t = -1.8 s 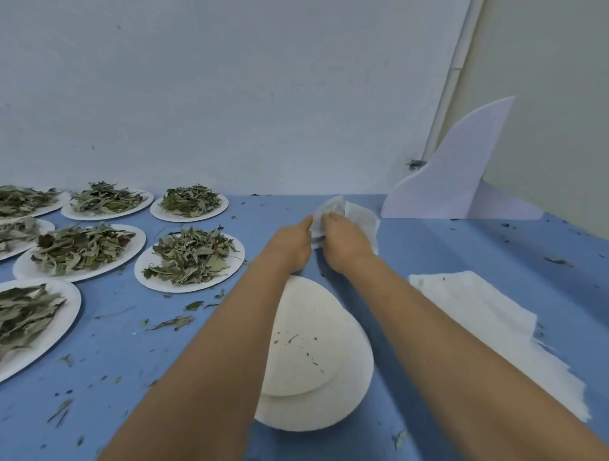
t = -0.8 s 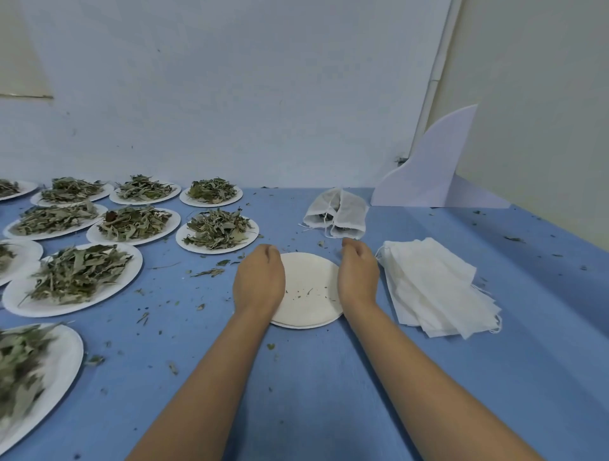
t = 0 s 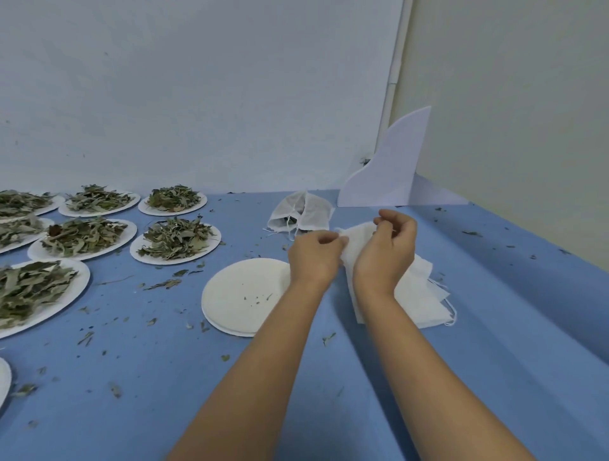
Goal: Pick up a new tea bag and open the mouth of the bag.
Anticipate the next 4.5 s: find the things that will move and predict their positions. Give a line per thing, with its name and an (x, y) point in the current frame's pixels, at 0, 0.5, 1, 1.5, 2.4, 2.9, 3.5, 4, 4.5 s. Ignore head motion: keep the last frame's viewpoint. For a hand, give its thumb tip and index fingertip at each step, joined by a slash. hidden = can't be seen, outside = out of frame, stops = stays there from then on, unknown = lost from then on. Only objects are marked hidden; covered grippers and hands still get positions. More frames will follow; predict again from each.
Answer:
white drawstring tea bag: (360, 242) (259, 219) (258, 253) (256, 259) (263, 246) (247, 258) (257, 236) (254, 233) (254, 244)
left hand: (344, 237)/(346, 246) (258, 217)/(246, 207) (246, 252)/(246, 254) (238, 265)/(230, 245) (259, 254)/(255, 250) (231, 239)/(231, 252) (242, 241)/(235, 260) (229, 239)/(225, 233) (232, 241)/(238, 236)
right hand: (385, 224)/(382, 212) (274, 225)/(278, 201) (267, 257)/(266, 234) (273, 263)/(273, 248) (274, 248)/(273, 251) (256, 258)/(255, 262) (249, 254)/(250, 262) (245, 245)/(244, 257) (259, 230)/(248, 240)

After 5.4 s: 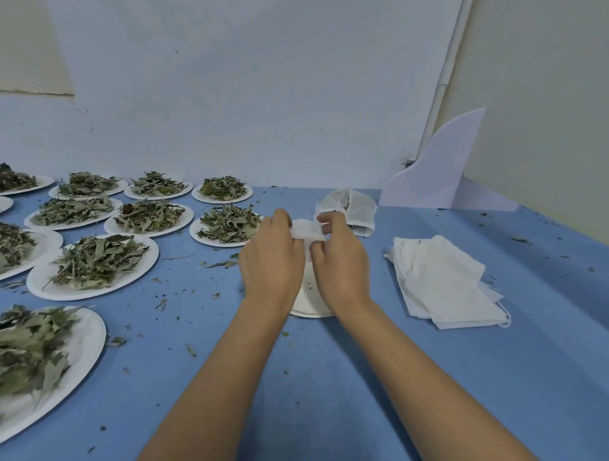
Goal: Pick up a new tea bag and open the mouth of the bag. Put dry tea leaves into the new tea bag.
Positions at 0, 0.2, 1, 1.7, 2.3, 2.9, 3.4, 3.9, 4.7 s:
white drawstring tea bag: (306, 230) (309, 226) (181, 189) (202, 184) (248, 211) (255, 212) (258, 213) (267, 202) (299, 218)
white paper plate for tea leaves: (228, 230) (228, 230) (228, 230) (243, 224) (305, 264) (310, 279) (306, 279) stops
bunch of dry tea leaves: (229, 224) (229, 224) (229, 224) (241, 217) (303, 254) (309, 273) (305, 273) stops
left hand: (288, 229)/(285, 221) (288, 230)/(289, 218) (174, 205)/(179, 197) (189, 201)/(200, 202) (227, 238)/(243, 240) (245, 241)/(253, 242) (245, 242)/(260, 235) (240, 226)/(254, 221) (276, 223)/(277, 211)
right hand: (321, 240)/(318, 218) (321, 237)/(319, 215) (274, 206)/(276, 210) (278, 216)/(288, 208) (365, 248)/(355, 254) (355, 246)/(348, 247) (349, 244)/(343, 244) (303, 219)/(323, 183) (316, 222)/(306, 214)

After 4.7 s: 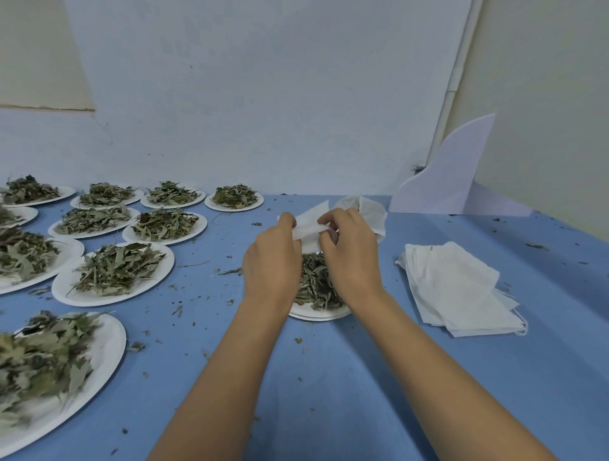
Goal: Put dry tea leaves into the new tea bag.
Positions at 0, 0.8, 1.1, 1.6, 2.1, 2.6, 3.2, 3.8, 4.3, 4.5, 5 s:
white drawstring tea bag: (311, 225) (272, 224) (271, 226) (274, 229) (274, 233) (277, 237) (280, 242) (276, 240) (277, 241) (276, 233) (290, 231)
bunch of dry tea leaves: (317, 282) (301, 274) (298, 280) (301, 278) (298, 279) (298, 277) (301, 271) (305, 278) (302, 277) (303, 271) (314, 254)
left hand: (289, 231)/(289, 219) (250, 220)/(251, 227) (249, 222)/(250, 229) (253, 226)/(253, 232) (252, 229)/(251, 236) (255, 234)/(253, 239) (258, 239)/(258, 243) (255, 237)/(253, 244) (255, 238)/(253, 245) (256, 237)/(254, 240) (279, 232)/(274, 234)
right hand: (328, 229)/(318, 221) (276, 294)/(282, 254) (286, 282)/(290, 274) (315, 273)/(306, 270) (294, 277)/(302, 272) (298, 273)/(299, 275) (290, 272)/(304, 270) (299, 253)/(319, 231) (316, 274)/(306, 266) (317, 268)/(307, 256) (311, 247)/(309, 234)

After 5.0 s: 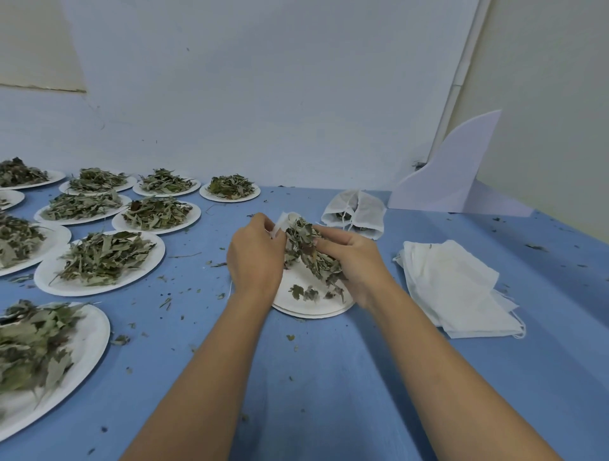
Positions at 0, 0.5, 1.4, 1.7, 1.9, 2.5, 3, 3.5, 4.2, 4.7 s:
white drawstring tea bag: (285, 224) (275, 225) (257, 215) (266, 210) (273, 214) (282, 219) (297, 216) (305, 212) (310, 212) (295, 210)
bunch of dry tea leaves: (310, 249) (310, 256) (304, 257) (307, 256) (310, 262) (306, 265) (308, 265) (298, 270) (313, 263) (300, 268)
left hand: (274, 225)/(269, 227) (294, 232)/(301, 237) (290, 233)/(284, 233) (295, 228)/(296, 225) (317, 229)/(304, 235) (312, 243)/(289, 241) (316, 245)/(296, 242) (282, 235)/(276, 237) (320, 253)/(302, 240) (287, 236)/(280, 238)
right hand: (307, 241)/(306, 227) (316, 251)/(308, 238) (310, 251)/(303, 221) (311, 245)/(311, 228) (314, 243)/(313, 229) (320, 246)/(305, 240) (328, 226)/(322, 226) (301, 245)/(301, 248) (329, 234)/(324, 234) (308, 242)/(303, 246)

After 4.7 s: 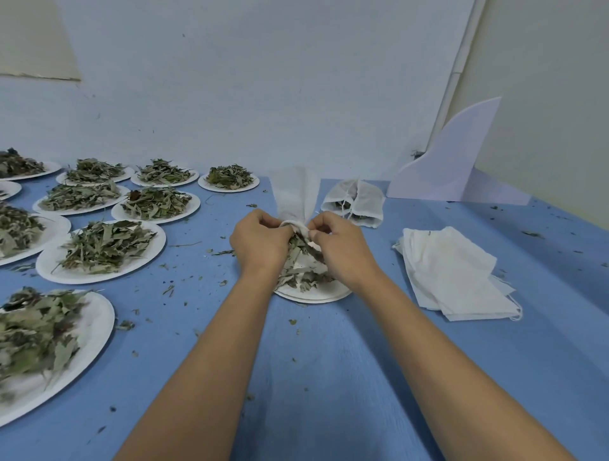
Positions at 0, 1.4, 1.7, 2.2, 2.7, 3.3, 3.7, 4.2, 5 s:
white drawstring tea bag: (296, 197) (302, 199) (300, 197) (311, 205) (312, 216) (304, 220) (303, 225) (316, 221) (315, 222)
bunch of dry tea leaves: (301, 255) (308, 240) (301, 237) (291, 237) (311, 232) (305, 239) (301, 236) (313, 225) (318, 225)
left hand: (288, 224)/(281, 225) (308, 225)/(290, 229) (293, 222)/(284, 225) (283, 225)/(280, 219) (305, 208)/(301, 216) (304, 230)/(294, 219) (299, 217)/(286, 213) (308, 217)/(301, 218) (293, 212)/(298, 212)
right hand: (308, 229)/(304, 232) (320, 226)/(317, 227) (310, 231)/(308, 232) (306, 233)/(302, 232) (332, 222)/(325, 221) (315, 223)/(309, 222) (316, 218)/(309, 218) (337, 216)/(328, 213) (315, 219)/(316, 211)

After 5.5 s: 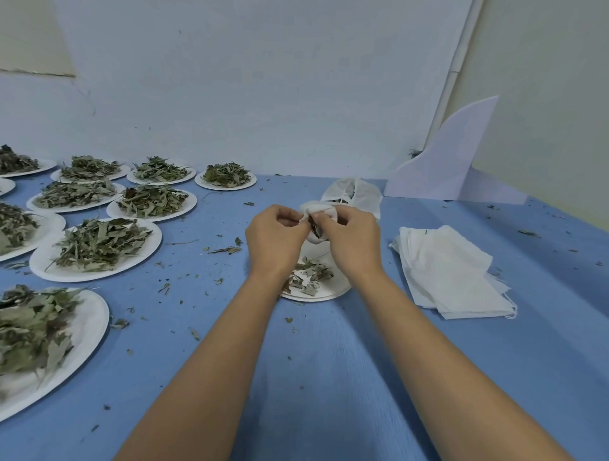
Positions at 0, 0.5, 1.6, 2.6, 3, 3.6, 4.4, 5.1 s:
white drawstring tea bag: (318, 219) (326, 221) (318, 226) (318, 223) (301, 216) (293, 216) (266, 210) (262, 206)
bunch of dry tea leaves: (315, 226) (325, 225) (316, 229) (322, 230) (300, 216) (300, 228) (269, 212) (265, 208)
left hand: (308, 216)/(301, 216) (303, 224)/(307, 216) (297, 234)/(301, 232) (319, 222)/(312, 205) (318, 219)/(295, 205) (293, 214)/(285, 207) (271, 200)/(250, 195) (264, 197)/(245, 194)
right hand: (318, 212)/(315, 223) (334, 212)/(325, 222) (323, 210)/(317, 228) (319, 213)/(310, 212) (318, 210)/(309, 205) (307, 217)/(314, 218) (254, 315)/(249, 253) (287, 249)/(294, 244)

